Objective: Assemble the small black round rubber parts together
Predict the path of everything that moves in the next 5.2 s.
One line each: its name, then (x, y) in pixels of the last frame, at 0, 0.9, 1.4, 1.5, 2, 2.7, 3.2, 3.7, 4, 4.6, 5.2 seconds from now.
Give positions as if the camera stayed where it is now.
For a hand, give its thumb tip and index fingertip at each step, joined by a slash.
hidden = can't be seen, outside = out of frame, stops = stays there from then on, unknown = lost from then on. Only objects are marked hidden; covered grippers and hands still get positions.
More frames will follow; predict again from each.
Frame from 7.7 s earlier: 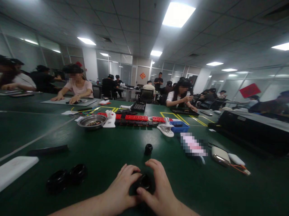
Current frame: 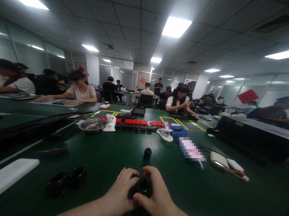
right hand: (142, 195)/(142, 170) (143, 193)/(144, 171) (142, 193)/(142, 173) (145, 195)/(141, 173) (148, 201)/(140, 174) (143, 192)/(145, 169) (145, 195)/(143, 171) (146, 196)/(141, 174) (143, 192)/(144, 170) (146, 195)/(141, 176) (150, 198)/(142, 175)

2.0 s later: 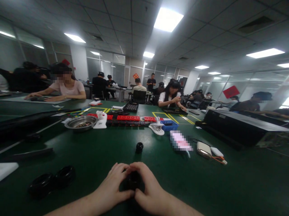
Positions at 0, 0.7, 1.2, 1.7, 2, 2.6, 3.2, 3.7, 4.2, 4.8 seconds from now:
right hand: (139, 190)/(130, 167) (134, 183)/(135, 162) (135, 186)/(133, 164) (136, 187)/(131, 167) (134, 183)/(135, 163) (137, 185)/(131, 169) (140, 188)/(132, 168) (139, 187)/(132, 165) (137, 187)/(131, 166) (136, 183)/(134, 165)

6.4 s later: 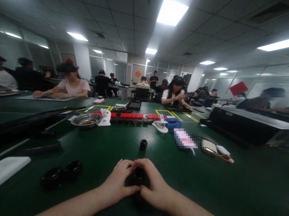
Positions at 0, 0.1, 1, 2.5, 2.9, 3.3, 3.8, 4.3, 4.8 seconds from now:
right hand: (144, 186)/(135, 164) (142, 186)/(136, 161) (143, 188)/(134, 162) (142, 186)/(137, 162) (144, 183)/(136, 165) (138, 181)/(139, 160) (138, 180)/(138, 161) (140, 180)/(138, 163) (141, 180)/(137, 163)

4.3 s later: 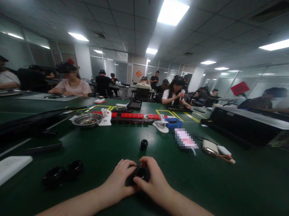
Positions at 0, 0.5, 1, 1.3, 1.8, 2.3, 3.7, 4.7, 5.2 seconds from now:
black round rubber part: (140, 173) (140, 173) (139, 173) (139, 173) (139, 173) (139, 174) (140, 172) (71, 209) (61, 199)
left hand: (139, 188)/(141, 174) (138, 187)/(141, 173) (139, 187)/(142, 173) (139, 188)/(141, 175) (138, 187)/(141, 174) (136, 187)/(141, 173) (139, 184)/(141, 170) outside/(71, 206) unknown
right hand: (140, 180)/(139, 163) (142, 180)/(138, 163) (142, 180)/(138, 162) (141, 180)/(139, 160) (140, 180)/(140, 161) (141, 182)/(139, 163) (142, 180)/(138, 161) (143, 174)/(142, 158) (144, 169)/(142, 157)

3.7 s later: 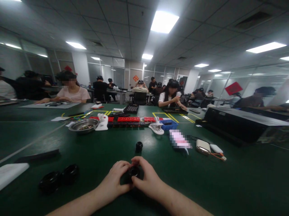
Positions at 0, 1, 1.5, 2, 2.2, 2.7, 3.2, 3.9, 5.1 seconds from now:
black round rubber part: (134, 172) (67, 212) (57, 202) (47, 193) (43, 190) stops
black round rubber part: (139, 146) (139, 146) (139, 146) (139, 146) (139, 146) (138, 149) (139, 173) (139, 176) (137, 176)
left hand: (133, 184)/(135, 171) outside/(66, 209) unknown
right hand: (136, 180)/(132, 161) (136, 173)/(135, 158) (137, 169)/(136, 158) (138, 168)/(136, 158) (139, 164)/(138, 154) (136, 148)/(135, 142) (138, 181)/(135, 161) (136, 177)/(133, 164) (138, 180)/(132, 165)

